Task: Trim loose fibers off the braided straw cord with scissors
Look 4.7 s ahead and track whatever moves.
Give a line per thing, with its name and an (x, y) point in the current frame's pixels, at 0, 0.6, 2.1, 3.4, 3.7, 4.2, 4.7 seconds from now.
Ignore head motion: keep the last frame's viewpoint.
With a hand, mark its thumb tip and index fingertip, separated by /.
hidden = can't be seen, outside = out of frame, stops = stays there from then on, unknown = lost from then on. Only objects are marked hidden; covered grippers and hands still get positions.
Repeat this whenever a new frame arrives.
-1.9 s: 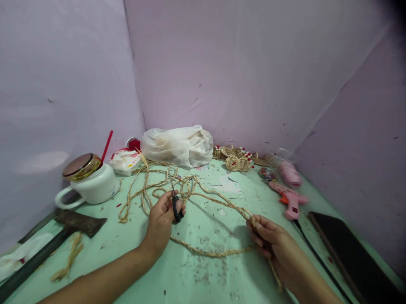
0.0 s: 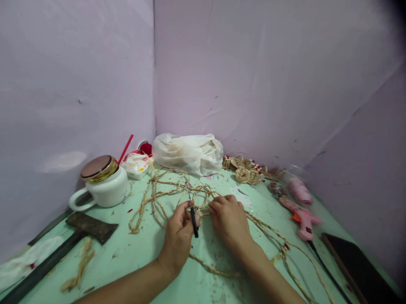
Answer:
black-handled scissors: (193, 213) (204, 227) (219, 242) (219, 243) (219, 244) (212, 230) (237, 225)
braided straw cord: (200, 201) (214, 215) (220, 208) (222, 209) (223, 209) (225, 209) (220, 208)
left hand: (196, 212)/(196, 204) (213, 240)/(206, 218) (206, 261)/(220, 235) (207, 254)/(223, 238) (207, 257)/(223, 240) (212, 245)/(215, 229) (256, 240)/(239, 218)
right hand: (211, 208)/(208, 211) (248, 246)/(239, 247) (250, 240)/(243, 232) (252, 243)/(242, 235) (253, 244)/(242, 235) (252, 240)/(242, 228) unknown

